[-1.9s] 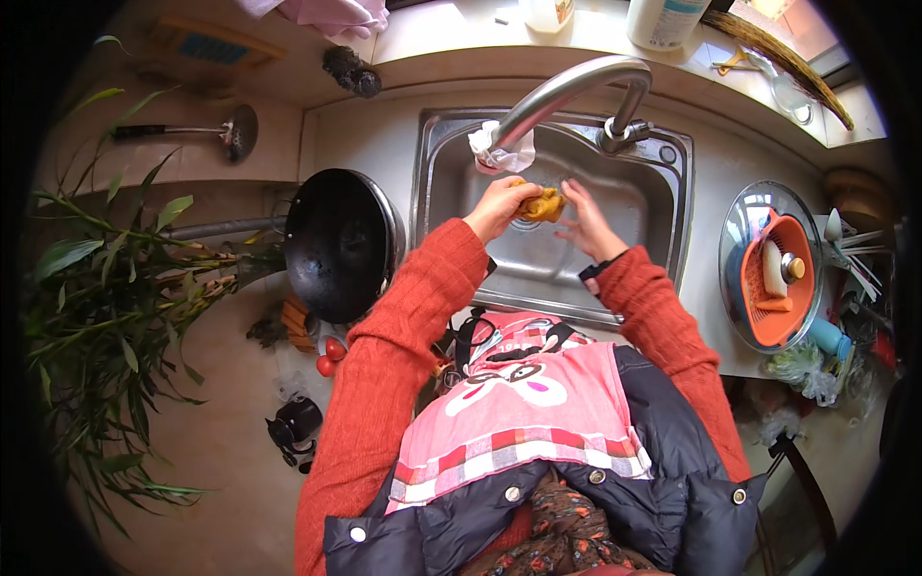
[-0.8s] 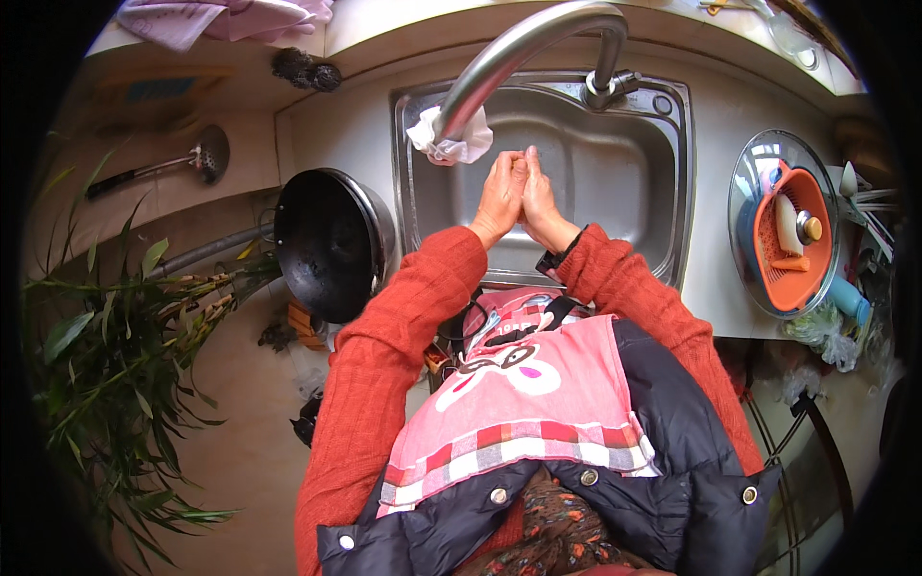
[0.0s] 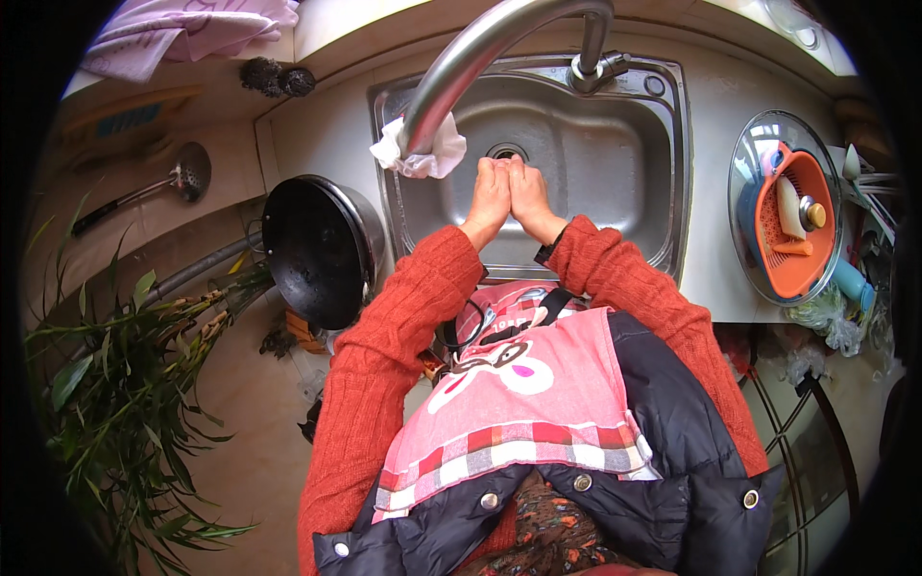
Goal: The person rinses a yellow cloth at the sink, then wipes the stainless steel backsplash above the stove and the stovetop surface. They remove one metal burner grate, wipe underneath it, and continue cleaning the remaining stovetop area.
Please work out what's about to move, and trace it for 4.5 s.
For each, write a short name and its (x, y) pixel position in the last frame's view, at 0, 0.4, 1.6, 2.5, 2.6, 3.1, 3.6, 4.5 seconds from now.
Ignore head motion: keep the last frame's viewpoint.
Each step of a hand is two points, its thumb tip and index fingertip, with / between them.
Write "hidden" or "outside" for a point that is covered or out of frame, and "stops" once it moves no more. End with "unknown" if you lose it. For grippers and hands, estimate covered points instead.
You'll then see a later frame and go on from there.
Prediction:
yellow cloth: hidden (527, 164) (656, 146) hidden hidden hidden hidden outside
left hand: (500, 161)/(506, 166) (506, 155)/(505, 148) (616, 224)/(639, 160) unknown
right hand: (516, 155)/(496, 166) (543, 145)/(525, 142) (706, 137)/(667, 107) unknown

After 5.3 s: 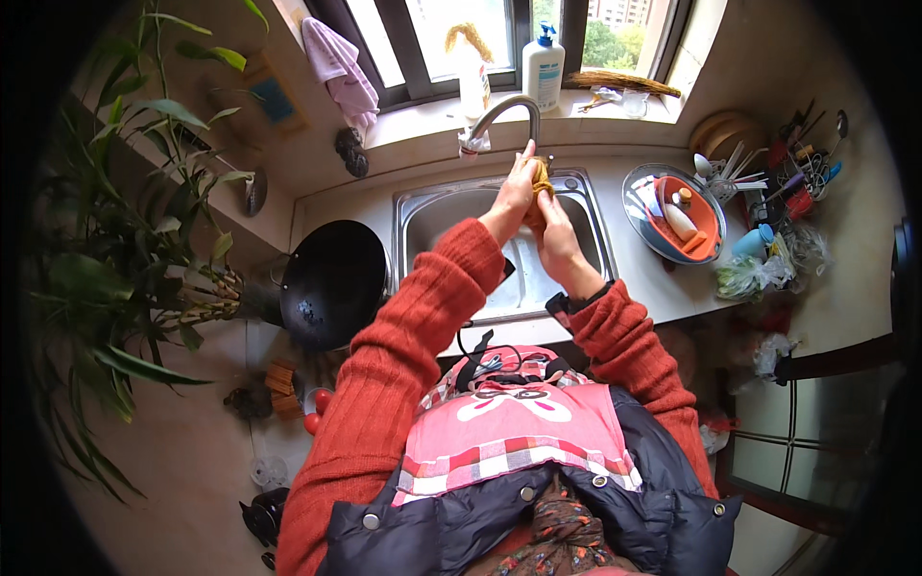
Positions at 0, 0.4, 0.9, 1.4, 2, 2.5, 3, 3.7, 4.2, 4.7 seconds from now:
yellow cloth: (539, 187) (550, 197) (610, 297) (712, 463) outside outside outside hidden hidden hidden
left hand: (537, 165)/(538, 151) (537, 194)/(541, 174) (583, 258)/(617, 255) (726, 423)/(742, 436) outside outside outside unknown
right hand: (553, 184)/(533, 177) (559, 205)/(539, 193) (641, 307)/(625, 284) (718, 488)/(726, 466) outside outside outside unknown

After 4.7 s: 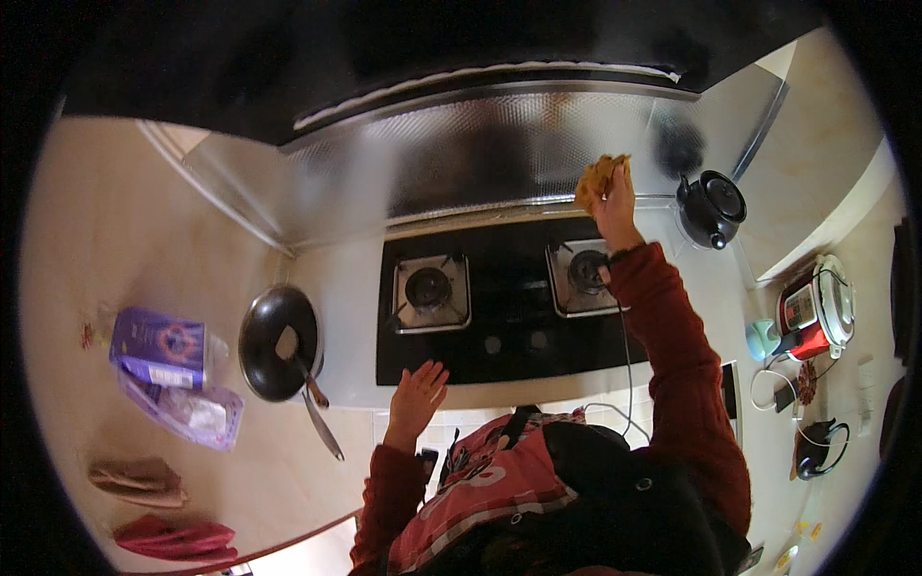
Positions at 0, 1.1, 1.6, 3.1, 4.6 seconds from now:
yellow cloth: (596, 180) (650, 123) (646, 159) (662, 123) (669, 126)
left hand: (403, 370)/(431, 362) (381, 331)/(408, 331) (389, 310)/(417, 314) (374, 315)/(401, 316) (370, 327)/(397, 323)
right hand: (617, 169)/(602, 162) (630, 127)/(643, 119) (632, 156)/(644, 152) (635, 110)/(653, 108) (640, 124)/(658, 118)

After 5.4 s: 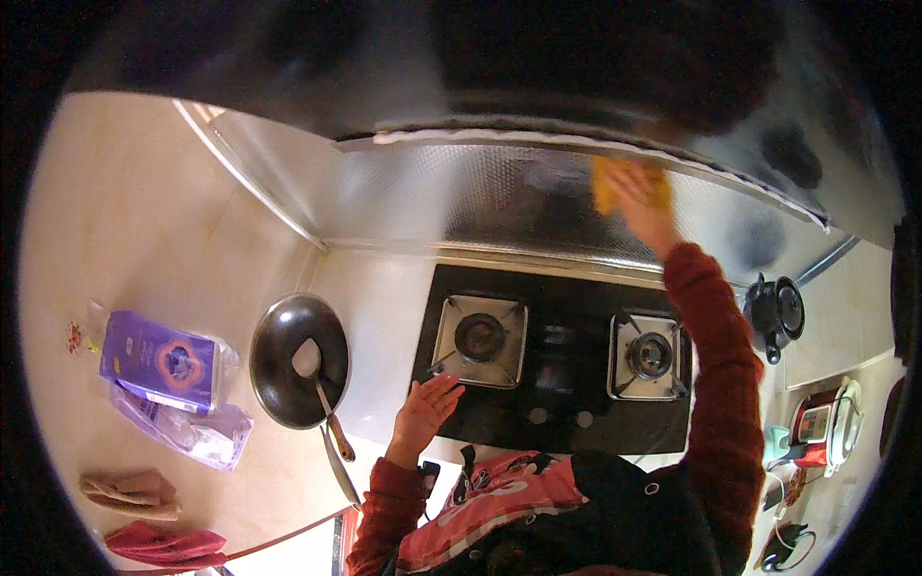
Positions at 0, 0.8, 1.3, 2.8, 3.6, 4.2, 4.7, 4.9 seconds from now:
yellow cloth: (628, 186) (473, 159) (429, 154) (548, 161) (589, 213) (408, 213) (403, 208) (347, 217)
left hand: (415, 382)/(446, 376) (423, 399)/(455, 390) (435, 401)/(465, 393) (437, 408)/(468, 402) (433, 414)/(466, 408) (428, 405)/(459, 397) (437, 409)/(466, 401) (433, 410)/(457, 400)
right hand: (627, 200)/(608, 177) (486, 176)/(454, 161) (441, 172)/(412, 161) (543, 185)/(521, 166) (588, 230)/(565, 215) (418, 223)/(394, 221) (406, 225)/(386, 219) (356, 232)/(348, 226)

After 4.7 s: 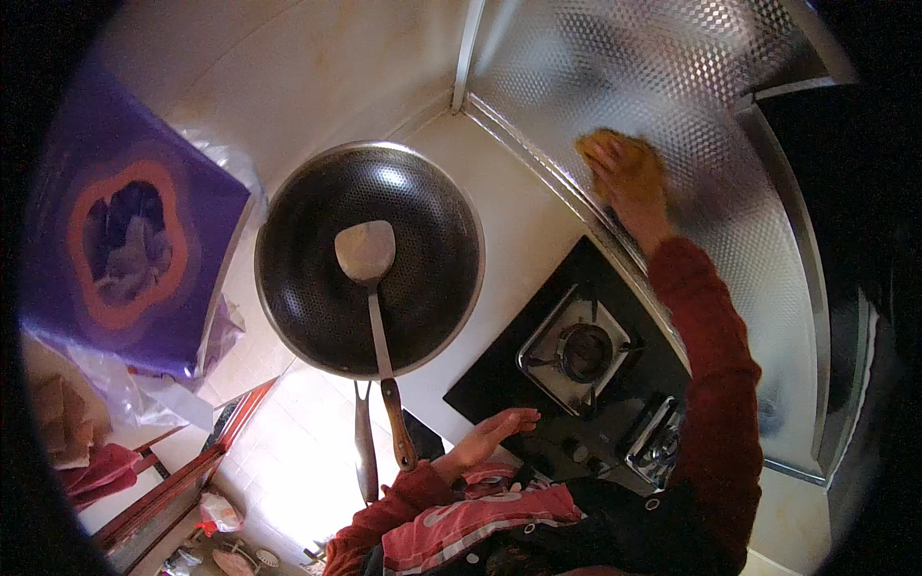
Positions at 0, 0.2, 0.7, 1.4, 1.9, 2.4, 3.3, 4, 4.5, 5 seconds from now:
yellow cloth: (622, 166) (529, 99) (660, 272) (720, 281) (654, 139) (725, 326) (690, 326) (605, 227) (667, 254) (748, 358)
left hand: (513, 416)/(535, 412) (505, 411)/(525, 405) (515, 418)/(537, 412) (529, 428)/(547, 422) (515, 436)/(533, 429) (520, 443)/(535, 433) (465, 407)/(479, 399) (463, 395)/(479, 395) (457, 386)/(471, 389) (458, 387)/(466, 386)
right hand: (606, 182)/(593, 156) (525, 125)/(518, 108) (651, 268)/(636, 251) (713, 296)/(710, 273) (636, 165)/(625, 134) (717, 331)/(715, 309) (678, 324)/(673, 305) (597, 237)/(586, 222) (665, 276)/(662, 256) (728, 349)/(755, 346)

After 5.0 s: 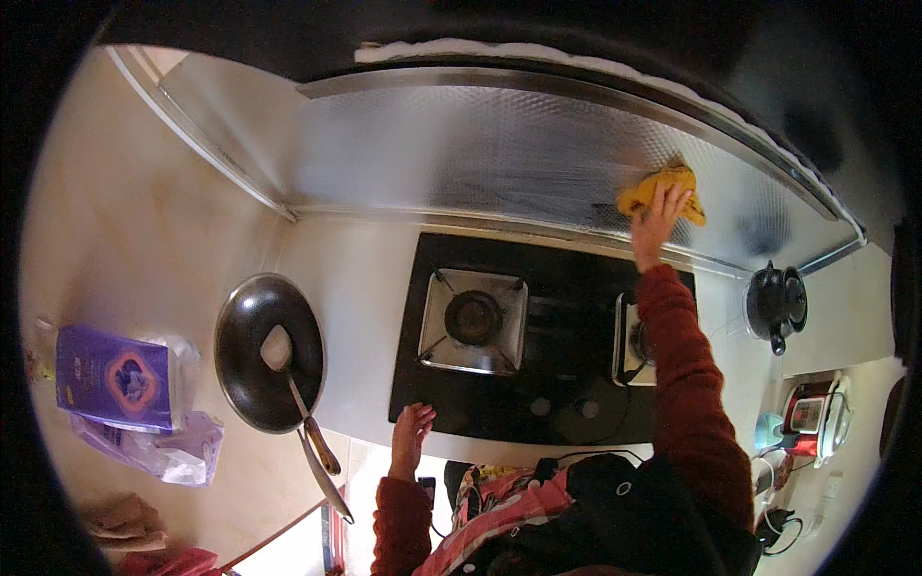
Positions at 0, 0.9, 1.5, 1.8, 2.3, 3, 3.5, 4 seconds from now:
yellow cloth: (661, 193) (571, 199) (630, 224) (703, 251) (755, 235) (731, 244) (683, 216) (685, 218)
left hand: (404, 407)/(421, 403) (409, 372)/(429, 374) (450, 369)/(463, 372) (472, 364)/(480, 369) (498, 353)/(503, 362) (483, 362)/(489, 369) (522, 352)/(523, 360) (459, 392)/(473, 395)
right hand: (636, 205)/(653, 177) (564, 191)/(590, 206) (627, 221)/(640, 226) (698, 239)/(706, 243) (759, 218)/(765, 221) (728, 234)/(733, 236) (690, 202)/(700, 213) (672, 198)/(696, 201)

